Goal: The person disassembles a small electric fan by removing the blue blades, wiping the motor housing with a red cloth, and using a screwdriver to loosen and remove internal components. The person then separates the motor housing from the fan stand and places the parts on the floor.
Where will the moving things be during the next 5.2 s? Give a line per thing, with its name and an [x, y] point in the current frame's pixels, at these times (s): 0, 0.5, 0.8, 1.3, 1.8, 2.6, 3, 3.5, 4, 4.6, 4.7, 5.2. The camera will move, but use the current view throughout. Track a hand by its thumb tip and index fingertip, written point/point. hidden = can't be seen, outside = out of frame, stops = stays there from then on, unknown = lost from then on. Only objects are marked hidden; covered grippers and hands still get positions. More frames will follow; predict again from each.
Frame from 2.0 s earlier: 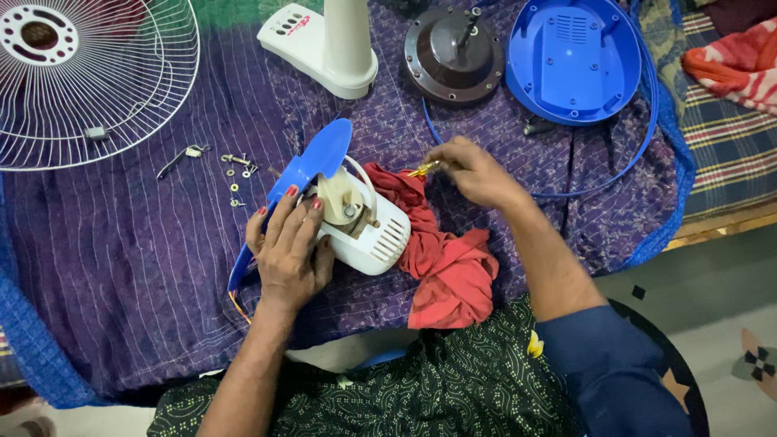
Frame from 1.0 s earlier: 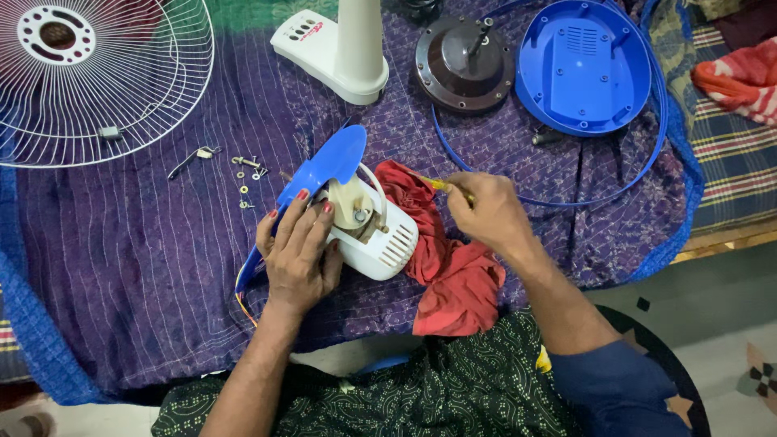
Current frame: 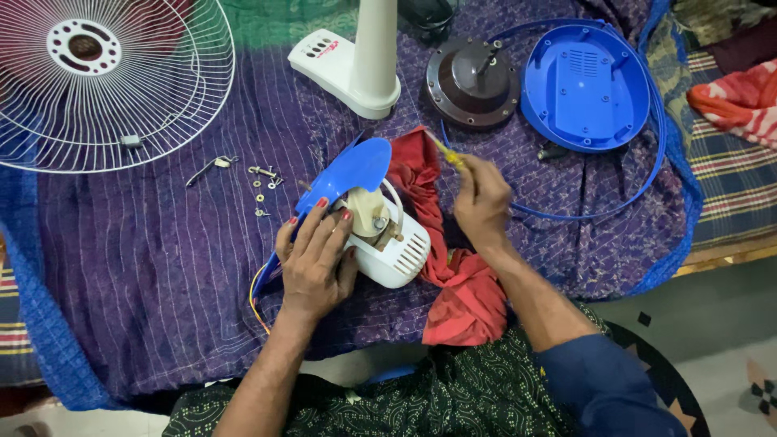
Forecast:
red cloth: [449, 255] [485, 248] [432, 284] [406, 286] [388, 282] [438, 302] [450, 305] [434, 315] [409, 300] [445, 285] [432, 276] [425, 270]
yellow screwdriver: [453, 158] [440, 205] [432, 236] [411, 253] [387, 238] [386, 212] [383, 217] [379, 223] [405, 251] [439, 226] [430, 221] [421, 235]
left hand: [350, 248]/[348, 215] [350, 248]/[348, 215] [351, 248]/[349, 214] [353, 252]/[345, 216] [356, 252]/[344, 216] [364, 251]/[347, 215] [366, 254]/[351, 215] [367, 255]/[352, 218] [370, 254]/[351, 217] [362, 252]/[346, 217] stops
right hand: [465, 168]/[463, 157] [544, 219]/[523, 193] [454, 249]/[447, 232] [422, 268]/[433, 264] [393, 251]/[401, 249] [398, 207]/[403, 201] [386, 221]/[387, 203] [401, 247]/[388, 227] [436, 294]/[428, 266] [464, 241]/[470, 238] [454, 241]/[460, 237] [442, 251]/[436, 250]

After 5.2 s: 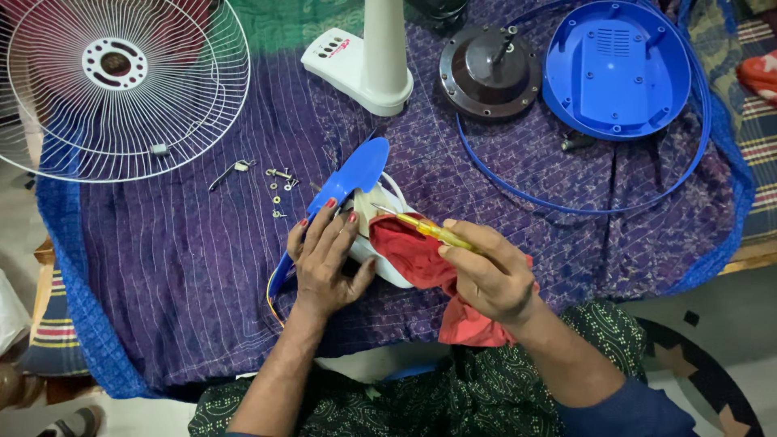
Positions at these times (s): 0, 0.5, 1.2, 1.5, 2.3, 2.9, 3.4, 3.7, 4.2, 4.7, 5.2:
red cloth: [437, 267] [437, 273] [444, 280] [442, 280] [443, 280] [441, 282] [444, 302] [442, 302] [443, 300] [443, 295] [437, 299]
yellow screwdriver: [430, 231] [428, 233] [443, 234] [440, 240] [440, 241] [427, 234] [412, 233] [415, 233] [413, 238] [439, 230] [419, 256]
left hand: [375, 253]/[353, 213] [380, 239]/[362, 217] [376, 233]/[359, 218] [376, 231]/[358, 222] [380, 227]/[363, 215] [368, 242]/[361, 217] [365, 243]/[357, 217] [365, 244]/[357, 219] [364, 243]/[355, 221] [369, 246]/[356, 220] [368, 249]/[356, 220]
right hand: [454, 248]/[445, 246] [452, 248]/[447, 246] [460, 246]/[466, 244] [456, 254]/[464, 253] [455, 254]/[462, 254] [431, 254]/[440, 249] [414, 249]/[426, 240] [418, 248]/[431, 239] [425, 247]/[432, 240] [453, 239]/[465, 238] [431, 270]/[442, 264]

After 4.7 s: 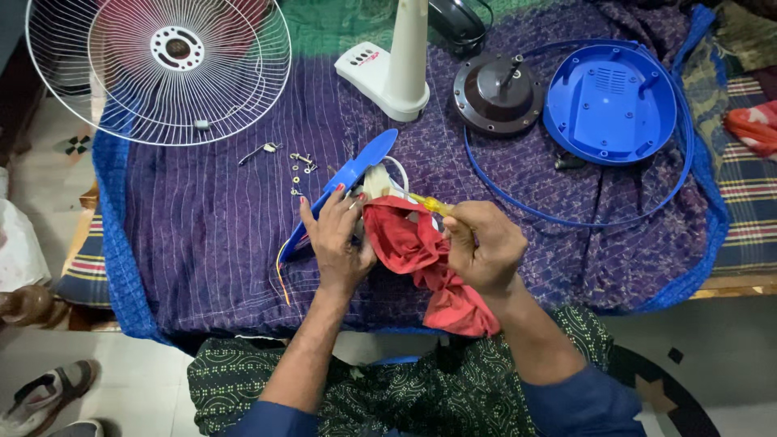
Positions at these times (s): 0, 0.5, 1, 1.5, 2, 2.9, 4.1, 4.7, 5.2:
white fan motor with blue blades: [370, 192] [370, 188] [371, 186] [369, 189] [365, 193] [371, 194] [374, 195] [382, 196] [387, 201]
red cloth: [429, 262] [418, 269] [372, 268] [170, 301] [76, 281] [209, 267] [372, 235] [444, 246] [457, 215]
yellow screwdriver: [432, 205] [412, 226] [410, 210] hidden hidden [397, 202] [525, 217] [481, 203] [493, 199]
right hand: [444, 215]/[454, 214] [421, 240]/[431, 234] [414, 226]/[422, 219] [366, 208]/[355, 199] [371, 208]/[343, 194] [408, 201]/[416, 199] [499, 209]/[498, 222] [467, 201]/[478, 194] [476, 193]/[487, 176]

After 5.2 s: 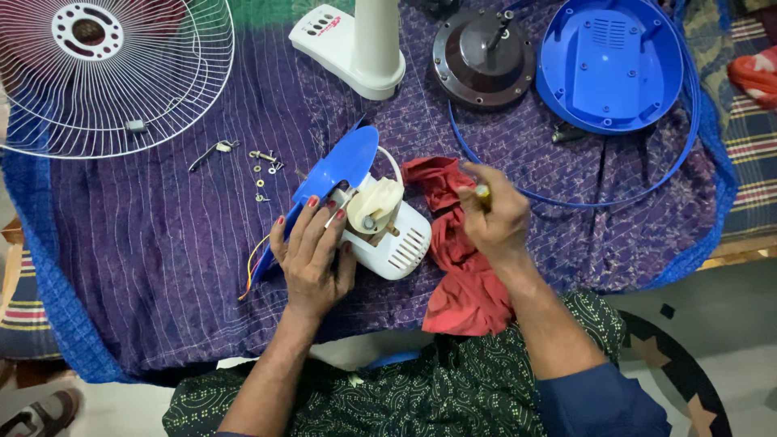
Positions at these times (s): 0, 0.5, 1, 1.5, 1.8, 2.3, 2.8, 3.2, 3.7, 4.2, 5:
red cloth: [459, 255] [452, 250] [437, 263] [428, 288] [390, 310] stops
yellow screwdriver: [481, 192] [459, 163] [447, 168] [462, 177] [460, 179] [457, 182] [457, 182] [457, 182] [457, 182] [457, 182] [463, 171]
right hand: [461, 184]/[472, 164] [450, 181]/[459, 153] [441, 208]/[464, 189] [451, 200]/[449, 186] [414, 224]/[423, 191] [377, 237]/[387, 189] [382, 239]/[384, 199] [402, 235]/[394, 221] [428, 220]/[425, 195] [396, 240]/[392, 192] [471, 177]/[468, 162]

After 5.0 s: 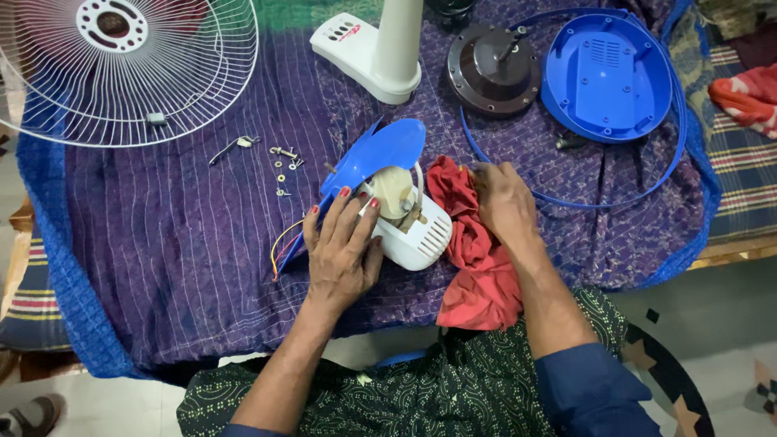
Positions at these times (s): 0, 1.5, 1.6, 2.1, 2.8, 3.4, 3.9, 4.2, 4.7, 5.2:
red cloth: [474, 252] [431, 279] [437, 285] [449, 280] [467, 271] stops
yellow screwdriver: [476, 177] [404, 266] [432, 268] [469, 265] [444, 214] [447, 207] [438, 204] [458, 207] [487, 208] [475, 218]
left hand: [376, 238]/[372, 201] [387, 247]/[356, 208] [387, 243]/[357, 208] [387, 244]/[357, 210] [388, 244]/[355, 210] [386, 247]/[353, 202] [388, 249]/[358, 205] [387, 249]/[354, 205] [395, 242]/[373, 202] [419, 216]/[409, 170]
right hand: [481, 184]/[479, 170] [413, 256]/[398, 231] [433, 258]/[421, 237] [448, 255]/[450, 237] [414, 197]/[429, 195] [424, 201]/[430, 182] [419, 206]/[421, 177] [433, 206]/[436, 176] [471, 203]/[456, 198] [451, 234]/[459, 205]

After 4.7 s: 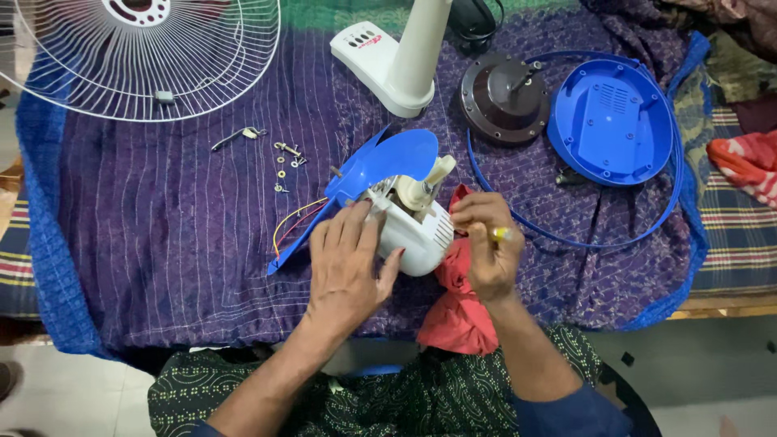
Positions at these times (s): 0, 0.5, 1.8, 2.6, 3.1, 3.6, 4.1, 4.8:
yellow screwdriver: [492, 233] [479, 241] [457, 256] [439, 272] [435, 271] [437, 267] [443, 281] [476, 222]
left hand: [395, 254]/[379, 212] [422, 231]/[418, 186] [420, 215]/[418, 194] [421, 220]/[418, 195] [418, 220]/[416, 197] [422, 215]/[420, 196] [422, 216]/[421, 194] [415, 219]/[417, 194]
right hand: [476, 226]/[461, 219] [453, 254]/[464, 226] [437, 257]/[447, 250] [421, 260]/[424, 253] [419, 261]/[420, 254] [420, 252]/[421, 249] [433, 242]/[437, 237] [471, 214]/[469, 198]

